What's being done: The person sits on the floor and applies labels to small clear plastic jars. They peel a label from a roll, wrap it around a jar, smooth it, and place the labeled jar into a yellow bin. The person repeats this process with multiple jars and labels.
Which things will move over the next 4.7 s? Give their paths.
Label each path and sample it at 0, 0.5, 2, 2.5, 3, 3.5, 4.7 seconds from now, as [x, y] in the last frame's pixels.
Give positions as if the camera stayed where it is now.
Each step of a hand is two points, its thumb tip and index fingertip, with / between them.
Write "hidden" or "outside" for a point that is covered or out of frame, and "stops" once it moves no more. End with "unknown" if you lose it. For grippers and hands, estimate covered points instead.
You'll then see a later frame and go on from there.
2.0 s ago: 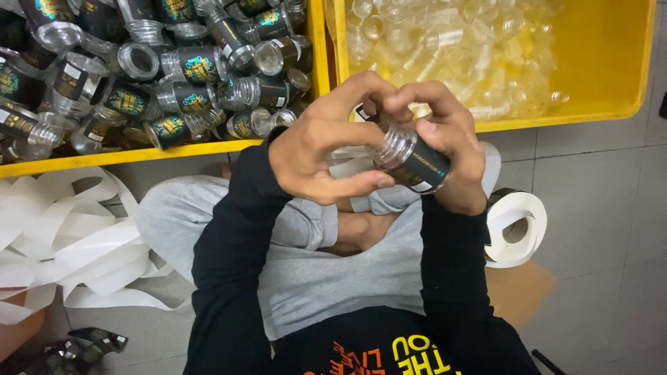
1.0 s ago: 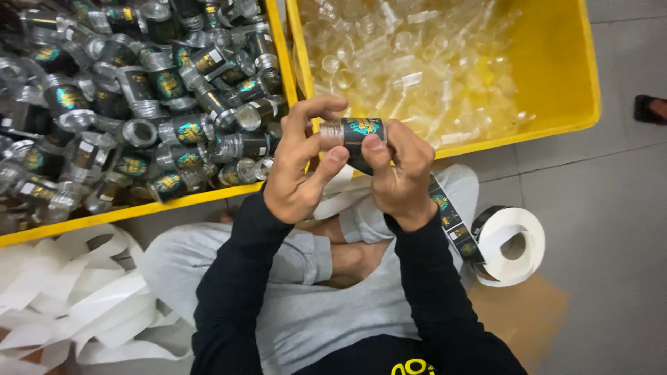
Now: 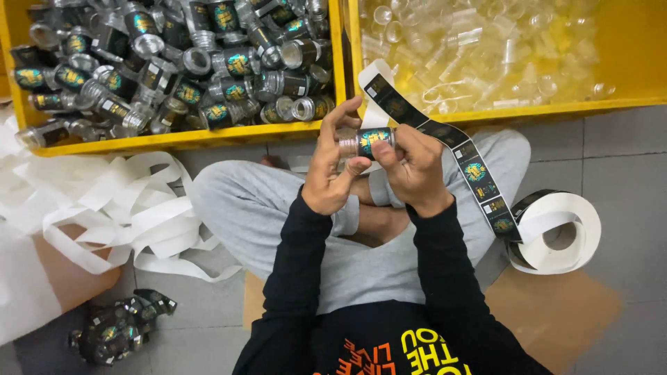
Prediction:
clear plastic jar with black label: [368, 143] [354, 164] [335, 67] [339, 76] [341, 78] [347, 81] [344, 85]
strip of black labels on white backing: [464, 156] [447, 177] [390, 135] [398, 138] [349, 112] [348, 115] [348, 118]
left hand: [374, 160]/[376, 124] [352, 176]/[365, 169] [334, 72]/[346, 73] [340, 90]/[349, 80] [346, 87]/[354, 81] [355, 106]/[359, 90] [344, 95]/[354, 91]
right hand: [372, 139]/[396, 164] [355, 171]/[386, 180] [341, 70]/[356, 84] [356, 88]/[368, 92] [348, 83]/[357, 89] [354, 91]/[364, 90] [364, 90]/[370, 101]

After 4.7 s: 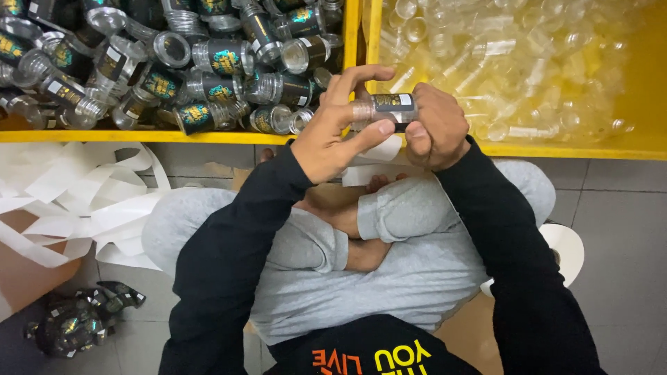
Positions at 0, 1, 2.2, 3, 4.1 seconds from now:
strip of black labels on white backing: [384, 149] [392, 120] [460, 138] [465, 175] [421, 169]
black label with teal and gold logo: hidden hidden [432, 116] [444, 146] [375, 127]
left hand: [387, 129]/[397, 120] [224, 26]/outside [325, 69]/[314, 49] [398, 122]/[391, 77] [323, 82]/[306, 70]
right hand: [410, 122]/[412, 131] [405, 116]/[411, 129] [456, 162]/[474, 123] [470, 226]/[508, 170] [434, 171]/[433, 148]

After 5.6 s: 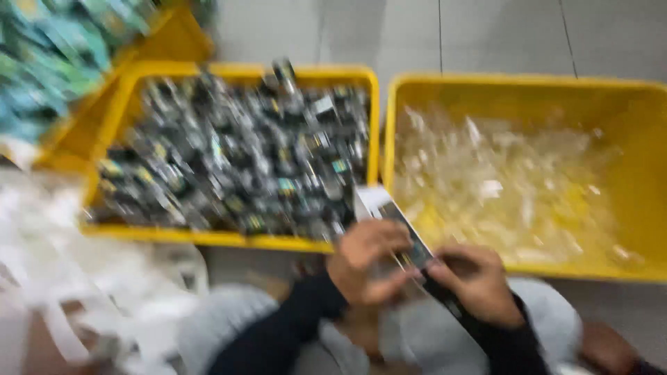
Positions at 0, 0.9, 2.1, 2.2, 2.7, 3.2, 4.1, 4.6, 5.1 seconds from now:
strip of black labels on white backing: [417, 255] [441, 283] [419, 265] [416, 265] [395, 272] [381, 276] [457, 279] [457, 275] [449, 271]
black label with teal and gold logo: [401, 231] [420, 267] [392, 245] [388, 242] [345, 223] [356, 220] [387, 243] [384, 246] [378, 240]
left hand: [410, 272]/[408, 248] [425, 297]/[426, 261] [379, 236]/[386, 243] [369, 229]/[376, 239] [314, 206]/[329, 220] [303, 202]/[321, 209] [378, 232]/[385, 216] [399, 272]/[398, 224] [387, 269]/[379, 216]
right hand: [435, 273]/[432, 264] [432, 270]/[431, 266] [417, 261]/[419, 263] [413, 264]/[415, 265] [401, 274]/[400, 272] [395, 284]/[394, 277] [377, 268]/[392, 239] [381, 266]/[389, 244] [406, 273]/[413, 232]

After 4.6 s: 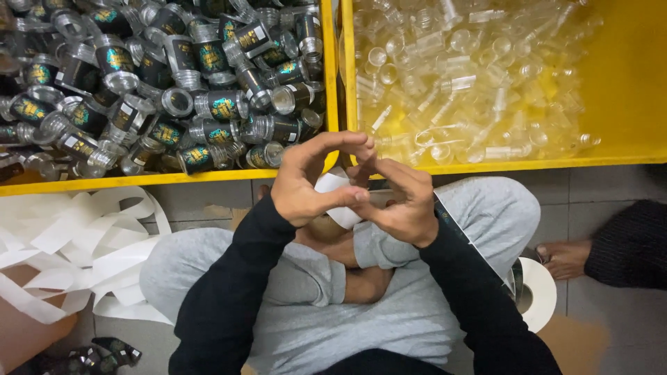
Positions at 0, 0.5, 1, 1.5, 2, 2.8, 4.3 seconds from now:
strip of black labels on white backing: [443, 214] [427, 210] stops
black label with teal and gold logo: [349, 167] [341, 161] [336, 162] [334, 162] [316, 158] [356, 157] [355, 163]
clear plastic jar: hidden hidden hidden hidden [415, 95] [370, 133] [378, 136]
left hand: [367, 197]/[366, 137] [353, 197]/[341, 129] [344, 189]/[328, 120] [339, 185]/[322, 117] [318, 182]/[298, 114] [358, 189]/[346, 134] [351, 194]/[344, 140]
right hand: [346, 191]/[355, 163] [376, 198]/[385, 146] [410, 127]/[422, 107] [394, 147]/[404, 125] [405, 100]/[407, 65] [375, 169]/[382, 90] [371, 168]/[390, 99]

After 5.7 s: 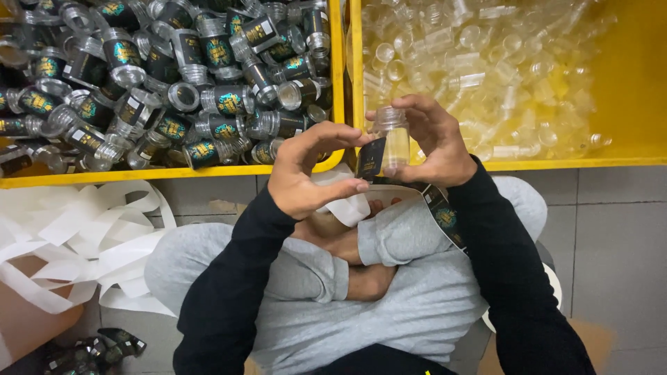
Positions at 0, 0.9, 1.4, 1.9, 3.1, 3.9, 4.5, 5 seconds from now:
black label with teal and gold logo: [370, 158] [368, 160] [363, 149] [364, 150] [363, 151] [376, 184] [395, 193] [399, 209]
clear plastic jar: [392, 141] [387, 132] [388, 136] [386, 137] [384, 139] [392, 171] [414, 181] [396, 197]
left hand: [365, 188]/[361, 136] [365, 190]/[359, 136] [361, 164]/[365, 143] [358, 159]/[367, 149] [357, 161]/[366, 150] [338, 176]/[371, 129] [359, 176]/[351, 175] [373, 183]/[361, 173]
right hand: [382, 174]/[391, 104] [379, 163]/[395, 87] [379, 168]/[390, 100] [380, 168]/[388, 104] [380, 169]/[387, 109] [391, 203]/[392, 134] [414, 220]/[414, 144] [399, 232]/[383, 159]

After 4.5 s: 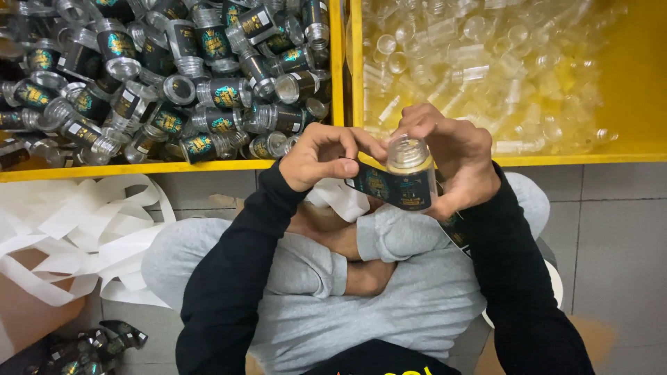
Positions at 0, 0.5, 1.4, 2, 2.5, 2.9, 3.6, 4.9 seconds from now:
black label with teal and gold logo: [392, 186] [395, 203] [394, 153] [380, 142] [384, 150] [385, 168] [394, 181] [409, 190]
clear plastic jar: [411, 174] [393, 191] [394, 142] [380, 129] [388, 139] [382, 155] [386, 172] [399, 185]
left hand: [355, 169]/[347, 168] [370, 176]/[358, 166] [368, 156]/[353, 160] [361, 141]/[350, 148] [359, 141]/[355, 126] [373, 178]/[367, 112] [374, 193]/[367, 137] [372, 205]/[359, 131]
right hand: [410, 214]/[410, 135] [395, 226]/[379, 151] [381, 188]/[395, 87] [395, 150]/[377, 102] [399, 154]/[396, 102] [389, 168]/[391, 116] [390, 201]/[383, 132] [409, 214]/[404, 118]

